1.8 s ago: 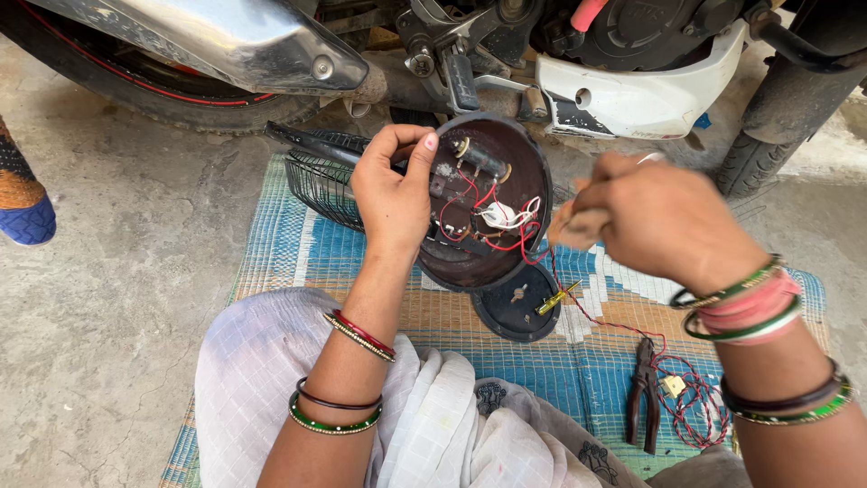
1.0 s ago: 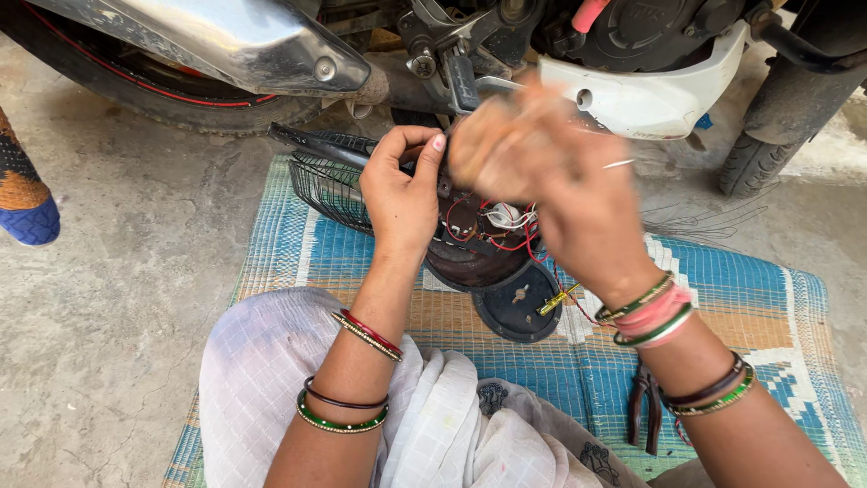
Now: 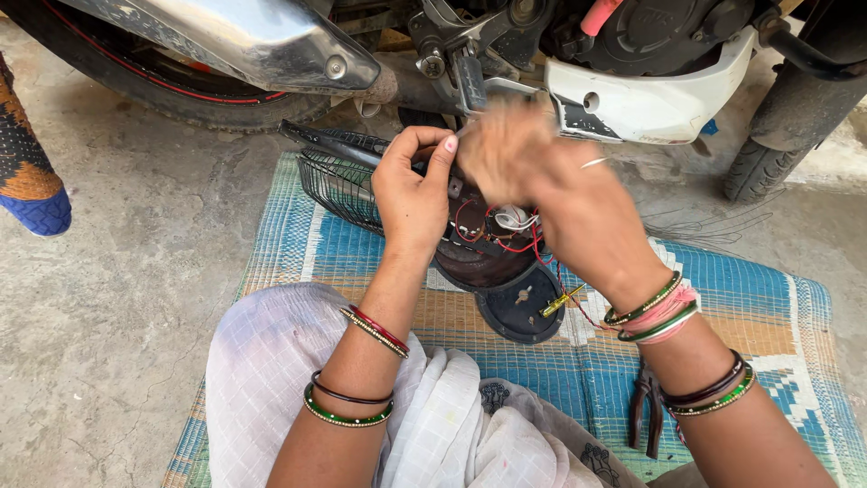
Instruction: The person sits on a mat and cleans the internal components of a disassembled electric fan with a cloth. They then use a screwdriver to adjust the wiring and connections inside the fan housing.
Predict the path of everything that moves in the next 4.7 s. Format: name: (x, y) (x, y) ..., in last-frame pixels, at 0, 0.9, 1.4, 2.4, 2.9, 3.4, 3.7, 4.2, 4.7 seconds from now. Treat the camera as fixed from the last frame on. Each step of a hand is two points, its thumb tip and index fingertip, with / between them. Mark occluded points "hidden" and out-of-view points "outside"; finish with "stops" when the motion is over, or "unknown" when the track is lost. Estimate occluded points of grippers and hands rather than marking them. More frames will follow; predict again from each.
tan-orange cloth rag: (501, 146) (570, 145) (508, 163) (563, 164) (529, 170) (514, 156) (502, 157) (591, 134) (506, 155)
left hand: (452, 139)/(451, 140) (457, 139)/(454, 141) (465, 146)/(459, 146) stops
right hand: (537, 192)/(506, 164) (613, 165)/(597, 148) (529, 192)/(505, 143) (588, 156)/(573, 154) (551, 195)/(528, 170) (519, 180)/(522, 152) (496, 177)/(504, 148) (574, 144)/(586, 132) (493, 187)/(505, 149)

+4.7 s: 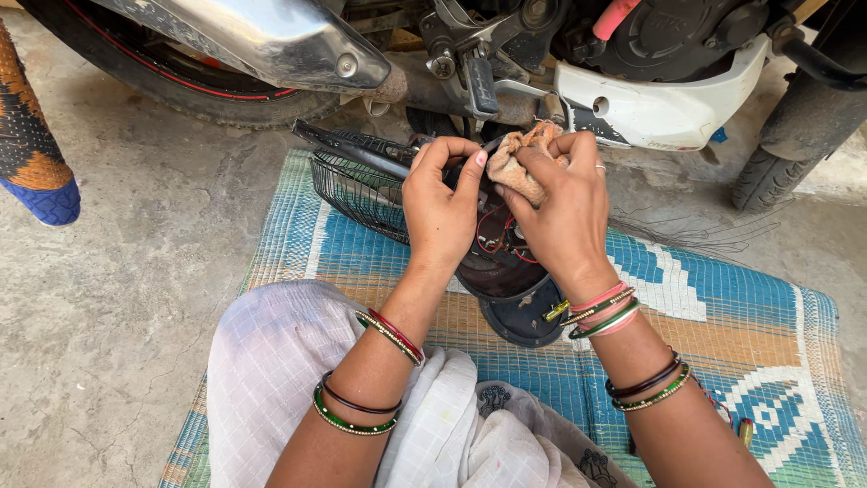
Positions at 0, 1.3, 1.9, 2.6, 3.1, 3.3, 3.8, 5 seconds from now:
tan-orange cloth rag: (519, 160) (596, 140) (599, 148) (552, 161) (523, 158) (516, 162) (582, 146) (520, 167)
right hand: (504, 191)/(518, 153) (576, 146)/(596, 145) (592, 157)/(603, 141) (545, 178)/(561, 159) (519, 185)/(526, 150) (498, 187)/(517, 155) (556, 149)/(583, 144) (506, 183)/(523, 171)

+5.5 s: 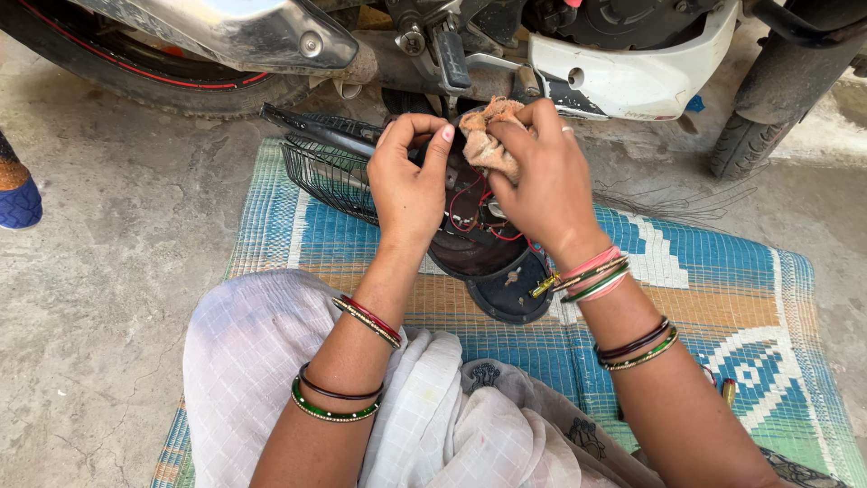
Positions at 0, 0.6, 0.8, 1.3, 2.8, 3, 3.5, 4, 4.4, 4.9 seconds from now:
tan-orange cloth rag: (489, 138) (499, 146) (556, 162) (562, 191) (524, 152) (539, 155) (523, 152) (562, 127) (524, 179) (530, 181)
right hand: (495, 174)/(493, 135) (501, 183)/(495, 134) (572, 176)/(554, 151) (570, 206)/(580, 194) (512, 169)/(527, 150) (534, 157)/(540, 144) (528, 166)/(519, 140) (564, 137)/(564, 115) (514, 178)/(528, 176) (534, 194)/(519, 173)

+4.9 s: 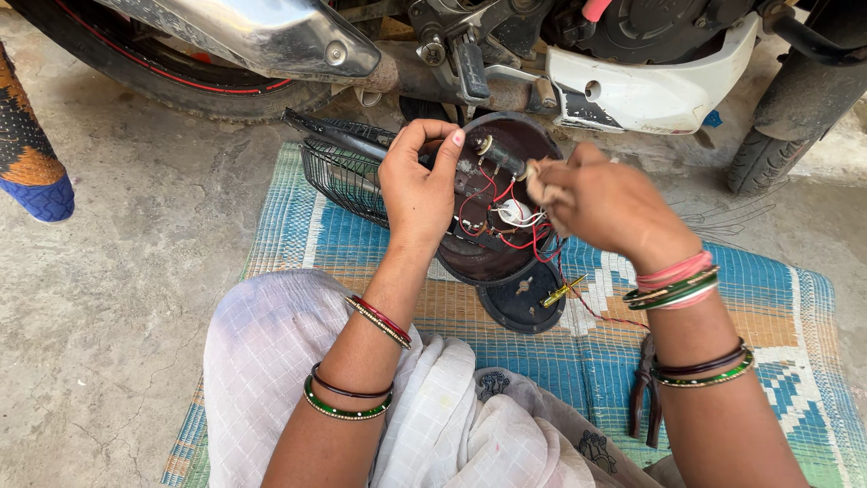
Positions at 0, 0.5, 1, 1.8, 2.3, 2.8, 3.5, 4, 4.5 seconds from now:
tan-orange cloth rag: (546, 190) (637, 177) (562, 301) (515, 327) stops
left hand: (459, 132)/(453, 134) (455, 130)/(449, 132) (452, 124)/(447, 126) stops
right hand: (549, 202)/(534, 181) (641, 182)/(635, 154) (571, 290)/(567, 283) (543, 226)/(555, 219) (539, 221)/(549, 218) (541, 230)/(548, 218) (562, 209)/(560, 187) (554, 204)/(552, 194) (551, 203)/(553, 186)

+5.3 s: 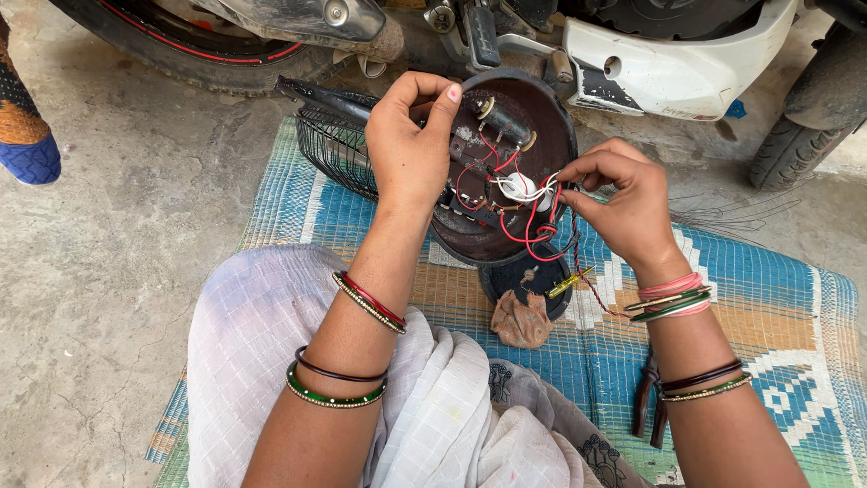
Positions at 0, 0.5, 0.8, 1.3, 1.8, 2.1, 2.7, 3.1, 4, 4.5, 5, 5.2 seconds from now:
right hand: (562, 199)/(562, 176) (564, 193)/(563, 184) (560, 202)/(563, 194) (568, 186)/(560, 171) (494, 197)/(490, 164) (531, 190)/(530, 176) (564, 181)/(560, 169) (562, 183)/(539, 174) (494, 197)/(516, 170) (547, 170)/(560, 154) (542, 180)/(541, 162) (557, 175)/(557, 161)

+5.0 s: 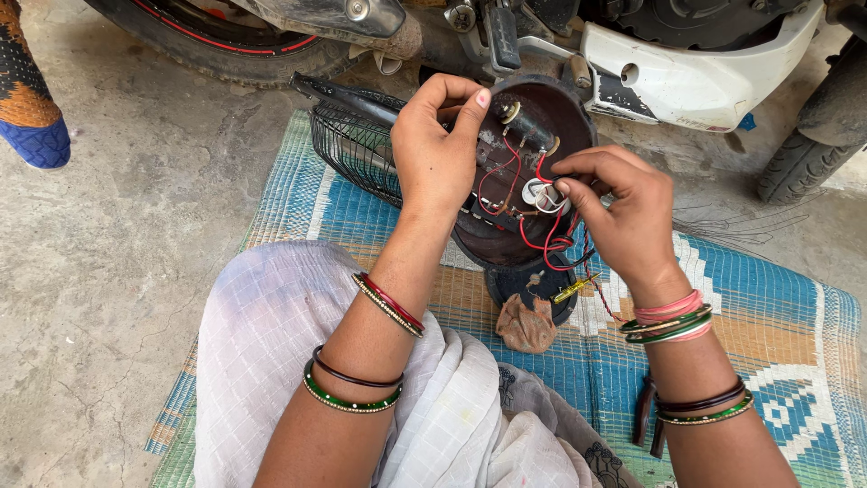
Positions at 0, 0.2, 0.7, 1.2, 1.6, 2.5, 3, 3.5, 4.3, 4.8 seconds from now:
right hand: (561, 184)/(561, 165) (575, 179)/(576, 165) (587, 175)/(569, 153) (547, 192)/(547, 180) (576, 181)/(573, 169) (535, 226)/(555, 198) (519, 241)/(532, 216) (520, 242)/(530, 218) (528, 223)/(532, 213) (530, 222)/(530, 212)

